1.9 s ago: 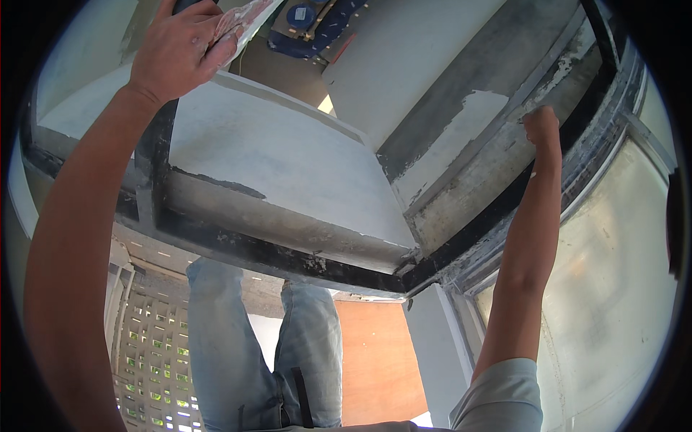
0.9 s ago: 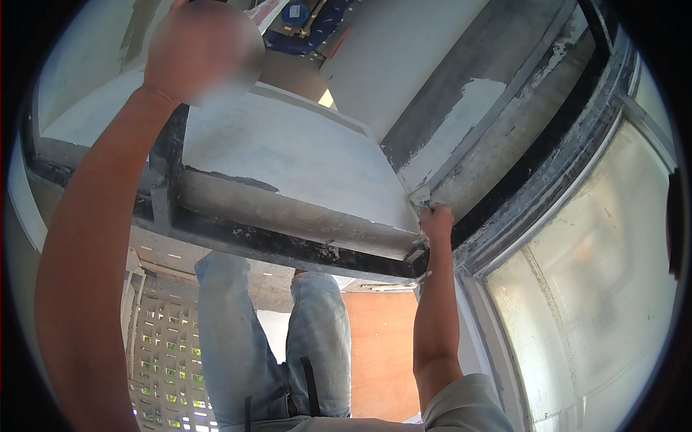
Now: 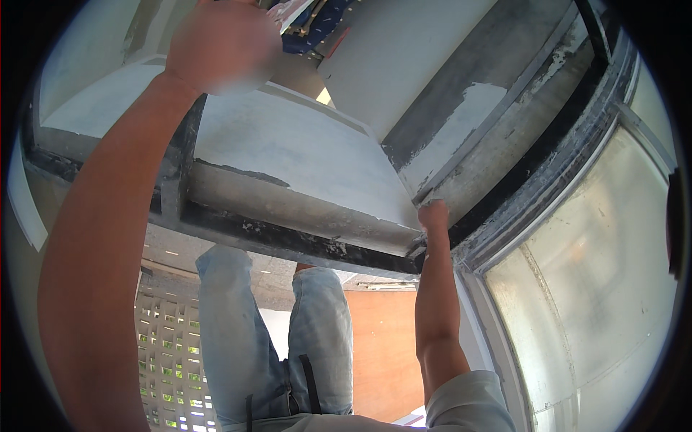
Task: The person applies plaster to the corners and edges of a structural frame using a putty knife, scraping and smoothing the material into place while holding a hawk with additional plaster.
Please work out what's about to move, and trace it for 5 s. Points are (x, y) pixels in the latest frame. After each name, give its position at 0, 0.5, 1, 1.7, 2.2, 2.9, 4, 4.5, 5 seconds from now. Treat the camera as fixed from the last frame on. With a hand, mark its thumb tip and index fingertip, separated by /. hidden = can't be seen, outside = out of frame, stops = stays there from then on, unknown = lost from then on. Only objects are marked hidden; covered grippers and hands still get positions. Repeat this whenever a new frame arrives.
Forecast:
red plastic plaster spreader: (292, 10) (275, 23) (272, 22) (257, 49) (267, 8) (381, 149) (389, 174) (383, 205) (377, 161)
metal putty knife with wooden handle: (424, 203) (437, 173) (416, 169) (443, 168) (547, 103) (552, 127) hidden (550, 127) (550, 114)
left hand: (266, 28)/(257, 21) (258, 36)/(250, 30) (253, 39)/(245, 35) (251, 37)/(250, 28) (241, 22)/(241, 13) (377, 149)/(382, 141) (394, 182)/(388, 180) (387, 198)/(384, 195) (385, 147)/(384, 148)
right hand: (426, 203)/(429, 206) (440, 193)/(438, 187) (432, 183)/(428, 170) (451, 189)/(455, 177) (543, 124)/(555, 121) (554, 126)/(561, 124) (551, 127)/(558, 129) (550, 127)/(557, 128) (545, 121)/(555, 119)

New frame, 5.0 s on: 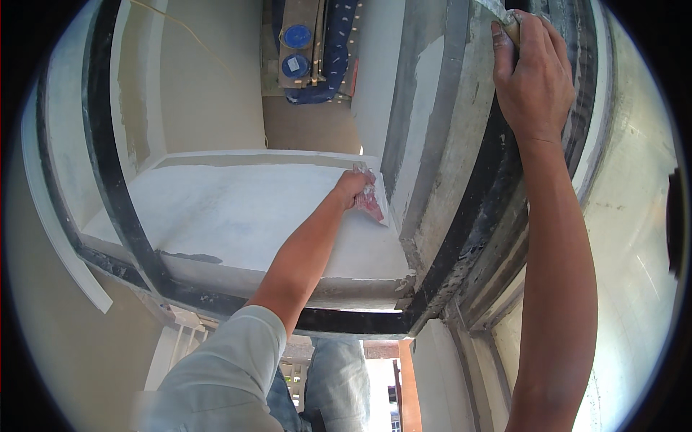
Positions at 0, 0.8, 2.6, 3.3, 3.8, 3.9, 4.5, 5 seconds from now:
red plastic plaster spreader: (370, 197) (398, 106) (376, 163) (376, 204) (385, 187) (391, 169) (382, 206) (387, 208)
metal putty knife with wooden handle: (498, 13) (485, 0) (470, 3) outside (465, 2) (468, 0) (474, 3) (471, 7)
left hand: (372, 178)/(375, 178) (391, 94)/(401, 96) (381, 141)/(390, 140) (375, 183)/(377, 184) (381, 171)/(388, 172) (384, 150)/(391, 152) (381, 183)/(384, 185) (383, 186)/(386, 188)
right hand: (499, 30)/(514, 15) (500, 34)/(514, 20) (495, 41)/(509, 27) (495, 36)/(508, 24) (492, 41)/(506, 25) (492, 38)/(506, 22) (494, 36)/(508, 24) (496, 43)/(507, 25)

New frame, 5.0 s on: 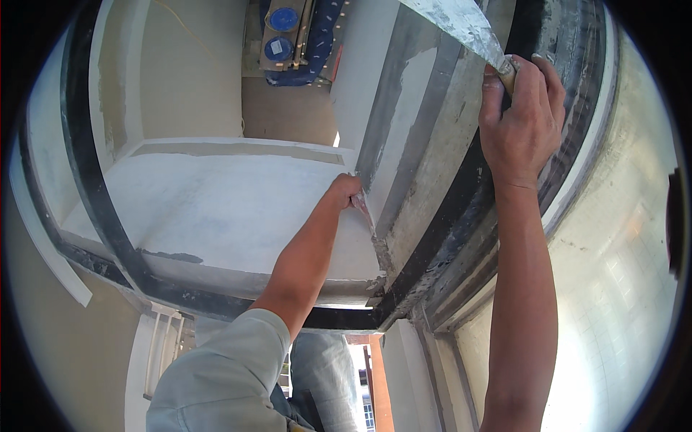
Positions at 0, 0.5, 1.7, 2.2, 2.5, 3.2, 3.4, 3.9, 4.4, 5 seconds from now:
red plastic plaster spreader: (361, 205) (378, 160) (257, 14) (108, 167) (121, 151) (120, 147) (120, 143) (123, 138) (123, 143) (170, 171)
metal putty knife with wooden handle: (476, 33) (466, 34) (489, 14) (403, 233) (394, 244) (382, 241) (375, 236) (423, 220) (366, 158) (422, 76)
left hand: (358, 183)/(361, 185) (377, 131)/(377, 133) (210, 1)/outside (104, 182)/(105, 169) (117, 169)/(119, 157) (118, 169)/(119, 164) (118, 164)/(121, 160) (120, 168)/(119, 163) (120, 169)/(120, 165) (158, 188)/(164, 170)
right hand: (493, 75)/(510, 59) (492, 80)/(508, 61) (504, 66)/(523, 57) (399, 247)/(417, 234) (387, 248)/(398, 246) (376, 248)/(382, 244) (381, 244)/(386, 243) (410, 215)/(420, 213) (378, 195)/(382, 178) (460, 137)/(459, 106)

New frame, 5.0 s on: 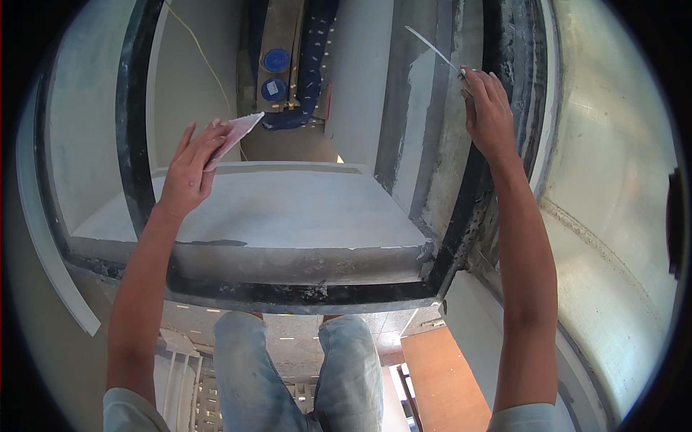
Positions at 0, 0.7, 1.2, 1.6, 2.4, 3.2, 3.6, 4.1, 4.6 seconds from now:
red plastic plaster spreader: (234, 136) (373, 182) (345, 135) (369, 161) (379, 178) (205, 338) (230, 378) (210, 382) (206, 382)
metal putty knife with wooden handle: (441, 55) (487, 66) (473, 56) (487, 58) (468, 54) (461, 49) (445, 270) (443, 256) (406, 264)
left hand: (217, 153)/(227, 134) (375, 187)/(375, 182) (354, 135)/(350, 138) (369, 152)/(370, 158) (378, 171)/(380, 173) (188, 345)/(186, 331) (217, 383)/(215, 373) (198, 388)/(196, 379) (195, 386)/(195, 377)
right hand: (474, 94)/(469, 68) (483, 86)/(491, 65) (478, 89)/(488, 69) (490, 94)/(498, 75) (480, 94)/(488, 73) (476, 85)/(484, 72) (451, 281)/(458, 273) (442, 261)/(450, 253) (402, 272)/(409, 267)

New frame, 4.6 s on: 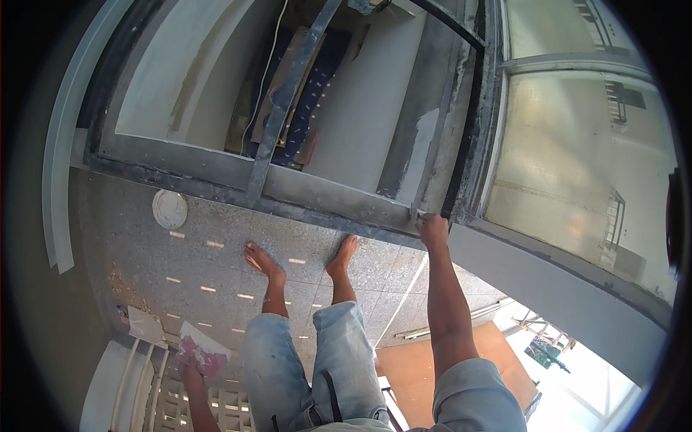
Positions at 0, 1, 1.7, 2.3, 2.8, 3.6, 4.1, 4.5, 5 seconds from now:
red plastic plaster spreader: (202, 351) (207, 346) (208, 359) (180, 291) (161, 274) (130, 291) (118, 285) (107, 264) (66, 268)
metal putty knife with wooden handle: (421, 218) (329, 215) (342, 147) (199, 232) (200, 242) (178, 164) (130, 199) (105, 252) (74, 247)
left hand: (189, 353)/(187, 346) (195, 353)/(193, 347) (195, 363)/(195, 357) (161, 292)/(164, 278) (141, 277)/(144, 262) (127, 298)/(127, 292) (110, 289)/(111, 282) (100, 272)/(103, 264) (77, 292)/(73, 279)
right hand: (419, 223)/(422, 221) (357, 240)/(363, 226) (360, 164)/(364, 156) (231, 255)/(226, 237) (229, 269)/(220, 251) (189, 185)/(195, 175) (142, 206)/(145, 208) (119, 269)/(114, 258) (82, 255)/(75, 244)

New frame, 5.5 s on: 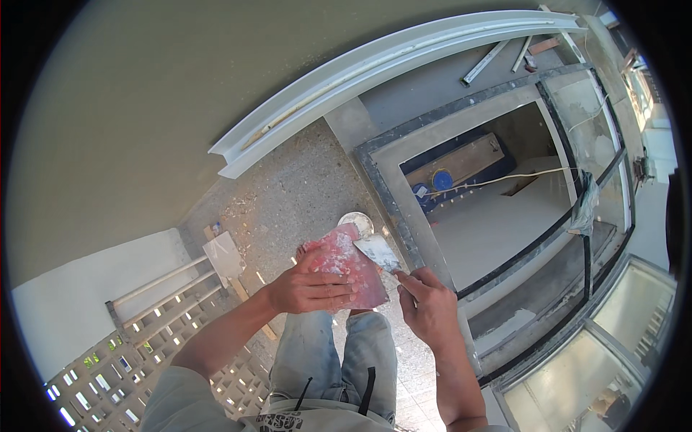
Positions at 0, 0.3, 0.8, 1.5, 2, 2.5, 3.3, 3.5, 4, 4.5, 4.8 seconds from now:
red plastic plaster spreader: (344, 268) (388, 284) (275, 276) (267, 287) (251, 292) (277, 308) (288, 308) (287, 308) (285, 314) (279, 322) (280, 321)
metal putty knife with wooden handle: (384, 257) (509, 231) (490, 252) (363, 283) (435, 243) (440, 222) (434, 196) (404, 206) (409, 193) (389, 164) (409, 148)
left hand: (335, 300)/(346, 302) (364, 320)/(378, 323) (268, 274)/(257, 255) (247, 269)/(251, 266) (239, 269)/(241, 266) (261, 283)/(262, 282) (272, 284)/(274, 283) (267, 286)/(270, 284) (265, 294)/(267, 291) (258, 302)/(260, 300) (259, 302)/(261, 299)
right hand: (406, 290)/(400, 276) (503, 263)/(501, 257) (483, 274)/(487, 269) (369, 304)/(376, 297) (443, 255)/(445, 248) (445, 233)/(445, 228) (432, 210)/(431, 202) (420, 204)/(419, 198) (423, 192)/(422, 187) (403, 168)/(403, 162) (412, 147)/(412, 142)

